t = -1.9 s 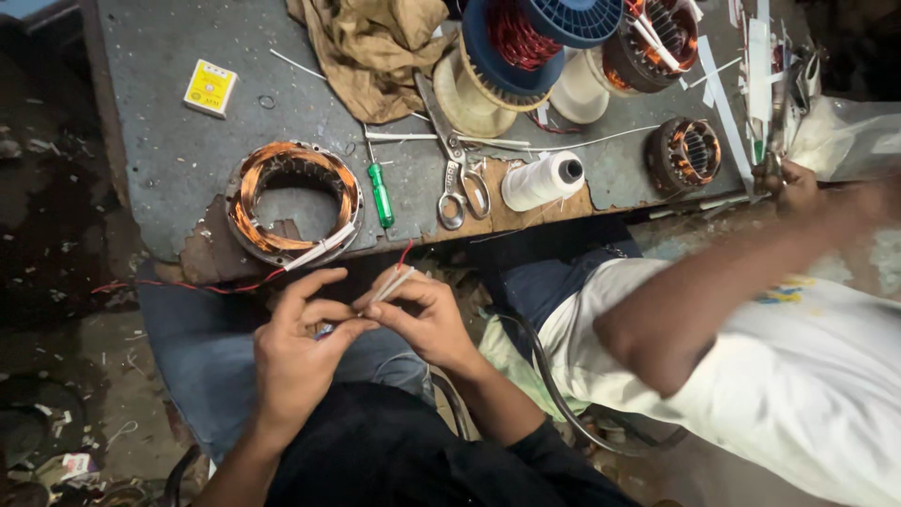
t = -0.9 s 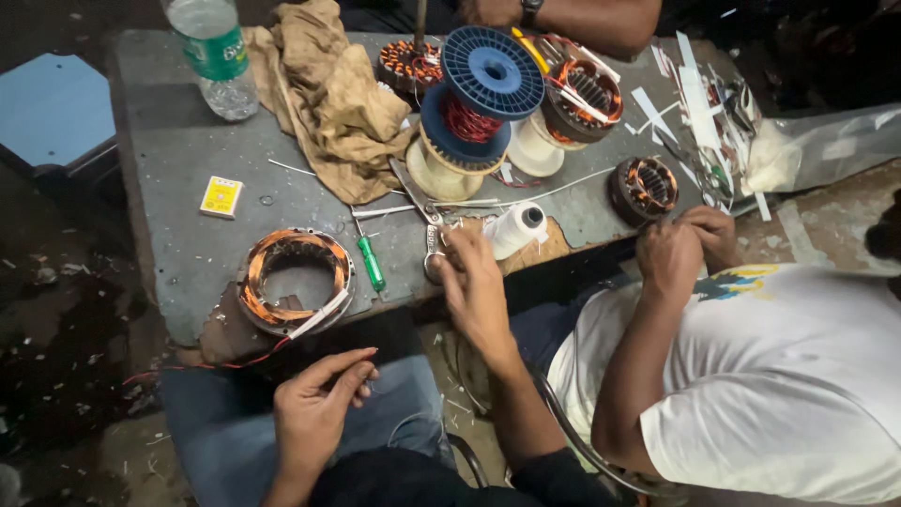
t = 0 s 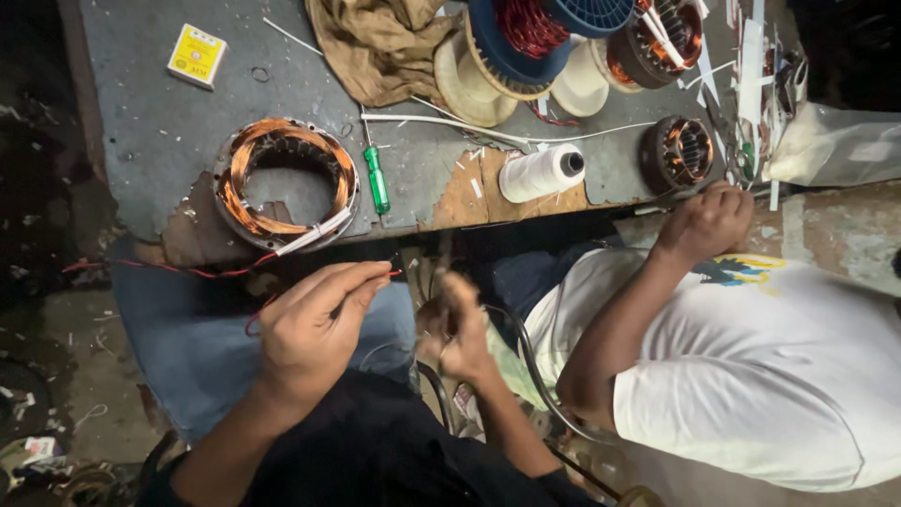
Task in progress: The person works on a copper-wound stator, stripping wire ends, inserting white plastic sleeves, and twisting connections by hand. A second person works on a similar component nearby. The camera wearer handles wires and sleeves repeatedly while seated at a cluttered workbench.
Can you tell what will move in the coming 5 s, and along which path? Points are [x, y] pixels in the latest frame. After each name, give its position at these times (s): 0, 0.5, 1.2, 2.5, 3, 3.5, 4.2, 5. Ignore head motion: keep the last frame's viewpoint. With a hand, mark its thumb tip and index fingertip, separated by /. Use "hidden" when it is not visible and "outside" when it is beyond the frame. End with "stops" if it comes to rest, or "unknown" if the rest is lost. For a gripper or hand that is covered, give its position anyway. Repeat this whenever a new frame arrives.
silver metal scissors: [439, 293] [402, 296] [491, 276] [452, 135] stops
red and black lead wire with white sleeves: [383, 273] [369, 285] [385, 271] [111, 262] [129, 237] [145, 217] [240, 278] [350, 254]
left hand: [376, 280]/[379, 263] [363, 295]/[372, 280] [373, 294]/[384, 274] [108, 122]/[102, 116] [237, 241]/[237, 235] [136, 137]/[137, 134] [247, 299]/[245, 289] [340, 256]/[343, 237]
right hand: [416, 327]/[445, 263] [373, 328]/[409, 261] [416, 292]/[461, 261] [430, 212]/[421, 179] [358, 161]/[361, 104] [391, 265]/[392, 208] [371, 266]/[371, 264] [365, 264]/[361, 249]

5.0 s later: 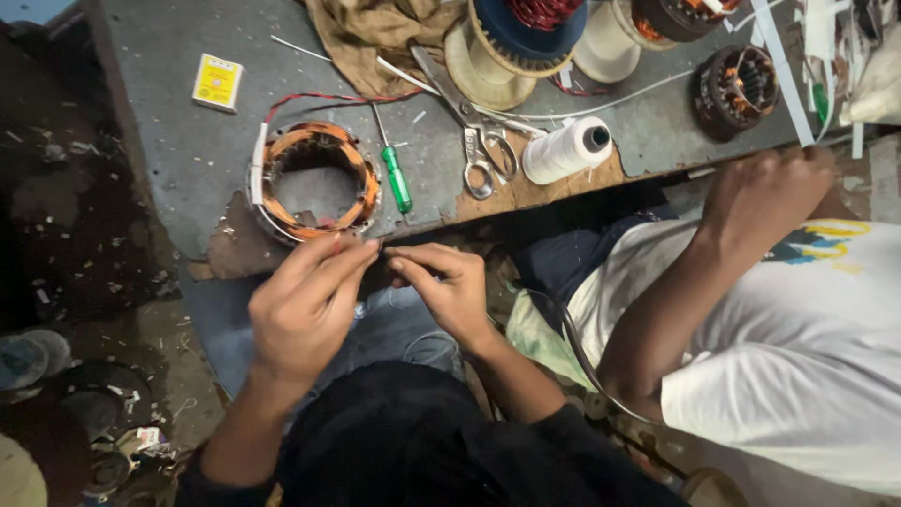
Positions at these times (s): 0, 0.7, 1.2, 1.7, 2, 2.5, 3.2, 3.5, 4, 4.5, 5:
red and black lead wire with white sleeves: [377, 253] [376, 224] [388, 229] [380, 223] [383, 223] [395, 219] [385, 224] [387, 241] [387, 227] [404, 211] [397, 224]
left hand: [366, 258]/[365, 240] [385, 224]/[385, 213] [383, 226]/[384, 212] [383, 225]/[382, 212] [384, 224]/[382, 210] [387, 221]/[386, 207] [383, 218]/[383, 205] [383, 221]/[383, 212] [387, 222]/[387, 211] stops
right hand: [395, 261]/[391, 247] [397, 239]/[399, 229] [404, 234]/[410, 223] [401, 239]/[407, 228] [399, 236]/[406, 225] [406, 220]/[409, 208] [396, 236]/[402, 222] [402, 235]/[407, 224] [403, 235]/[410, 223] [414, 212]/[419, 199] [407, 230]/[414, 217]

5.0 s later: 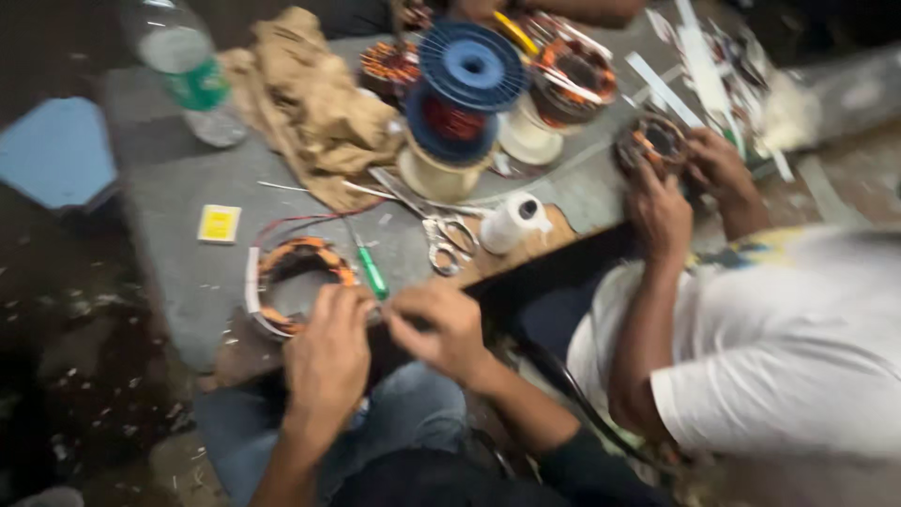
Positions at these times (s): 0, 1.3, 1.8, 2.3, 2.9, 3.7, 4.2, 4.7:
red and black lead wire with white sleeves: [376, 310] [381, 297] [381, 293] [374, 296] [367, 286] [363, 315] [401, 345] [430, 369]
left hand: [368, 304]/[365, 298] [375, 298]/[368, 294] [372, 295]/[365, 291] [355, 290]/[357, 269] [360, 291]/[355, 272] [370, 320]/[350, 275] [346, 372]/[359, 345] [366, 304]/[353, 283]
right hand: [386, 314]/[389, 301] [388, 308]/[388, 297] [395, 289]/[397, 278] [384, 302]/[384, 275] [378, 290]/[379, 275] [392, 317]/[390, 307] [414, 324]/[409, 317] [426, 333]/[419, 324]

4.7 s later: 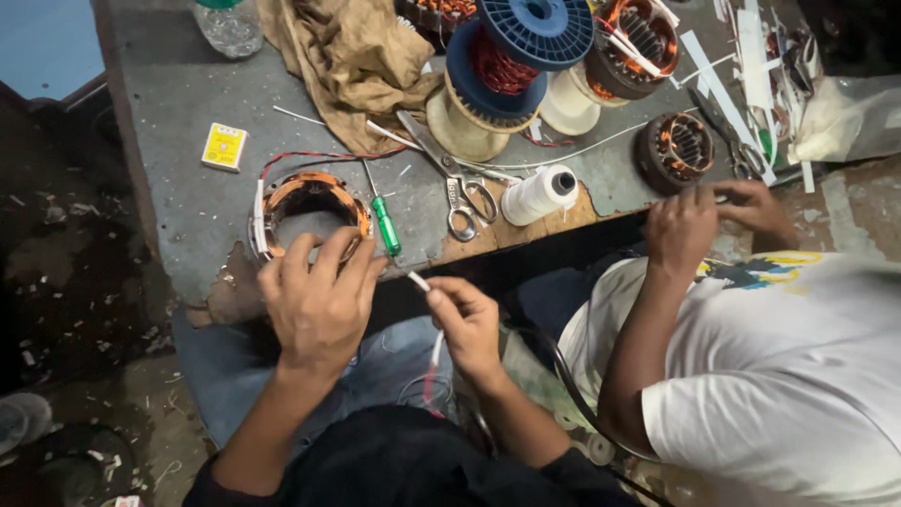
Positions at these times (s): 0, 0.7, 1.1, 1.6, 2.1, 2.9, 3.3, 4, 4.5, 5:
red and black lead wire with white sleeves: [434, 335] [441, 350] [449, 325] [427, 302] [426, 302] [418, 307] [420, 274] [379, 354] [346, 296] [341, 297]
left hand: [378, 261]/[369, 237] [380, 263]/[396, 241] [382, 268]/[397, 251] [381, 269]/[396, 252] [381, 269]/[396, 251] [363, 332]/[368, 303] [408, 308]/[405, 290] [382, 377]/[381, 368] [332, 313]/[334, 299] [330, 307]/[332, 295]
right hand: [431, 297]/[425, 286] [431, 317]/[427, 303] [445, 290]/[448, 279] [433, 278]/[437, 265] [433, 277]/[440, 263] [416, 283]/[420, 265] [394, 217]/[391, 199] [346, 311]/[352, 290] [369, 362]/[370, 345] [360, 315]/[361, 298]

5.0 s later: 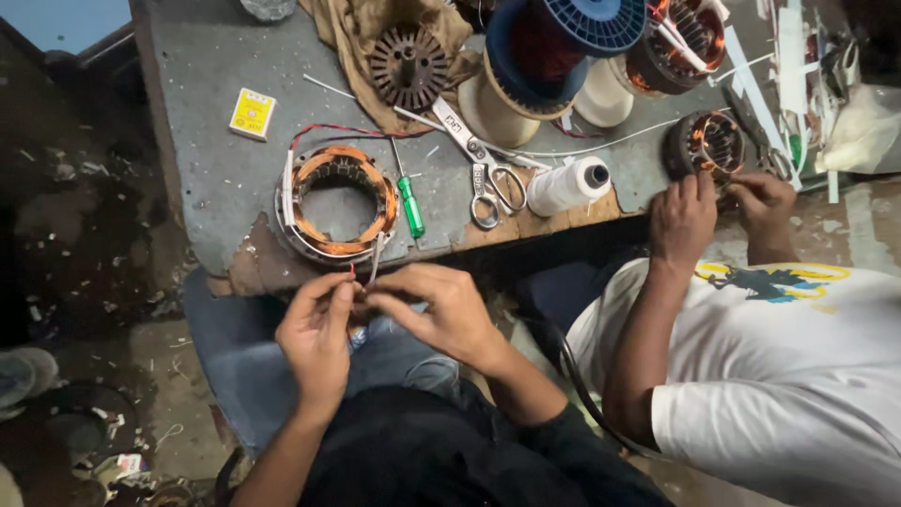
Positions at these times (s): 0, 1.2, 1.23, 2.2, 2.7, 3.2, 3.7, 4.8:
red and black lead wire with white sleeves: [362, 277] [412, 254] [413, 254] [412, 268] [410, 253] stops
left hand: [349, 287]/[351, 275] [390, 257]/[392, 237] [393, 258]/[395, 237] [393, 264]/[399, 251] [398, 260]/[400, 248] [399, 262]/[399, 248] stops
right hand: [381, 297]/[384, 280] [426, 264]/[435, 253] [426, 267]/[437, 256] [404, 284]/[411, 270] [417, 263]/[423, 251] [428, 252]/[432, 243] [422, 271]/[425, 257] [418, 268]/[425, 257]

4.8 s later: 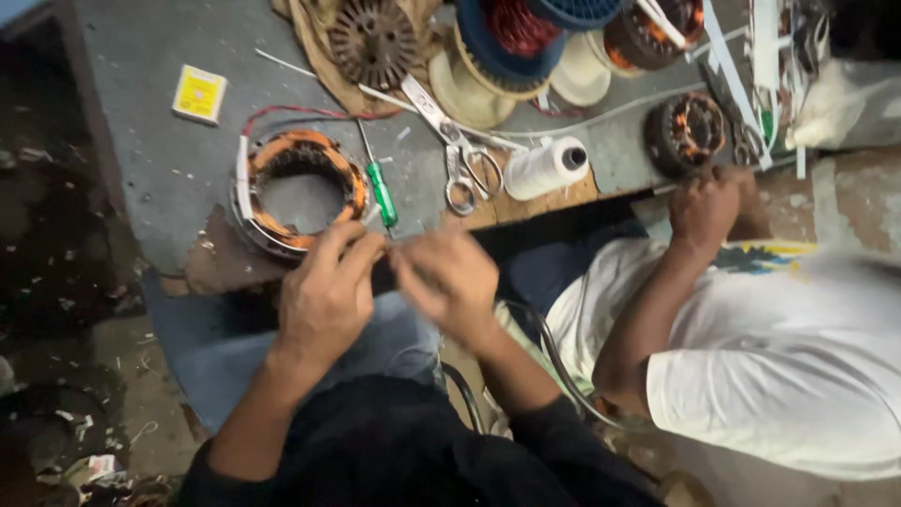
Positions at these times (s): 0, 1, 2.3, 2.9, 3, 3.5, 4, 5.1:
left hand: [374, 258]/[377, 236] [375, 257]/[374, 241] [369, 257]/[376, 239] [371, 255]/[377, 239] [370, 256]/[377, 240] [371, 255]/[375, 239] [375, 257]/[372, 230] [360, 256]/[348, 248]
right hand: [391, 258]/[398, 246] [386, 262]/[383, 248] [394, 256]/[403, 249] [391, 257]/[401, 250] [391, 258]/[403, 251] [388, 258]/[399, 250] [425, 217]/[433, 177] [381, 271]/[386, 242]

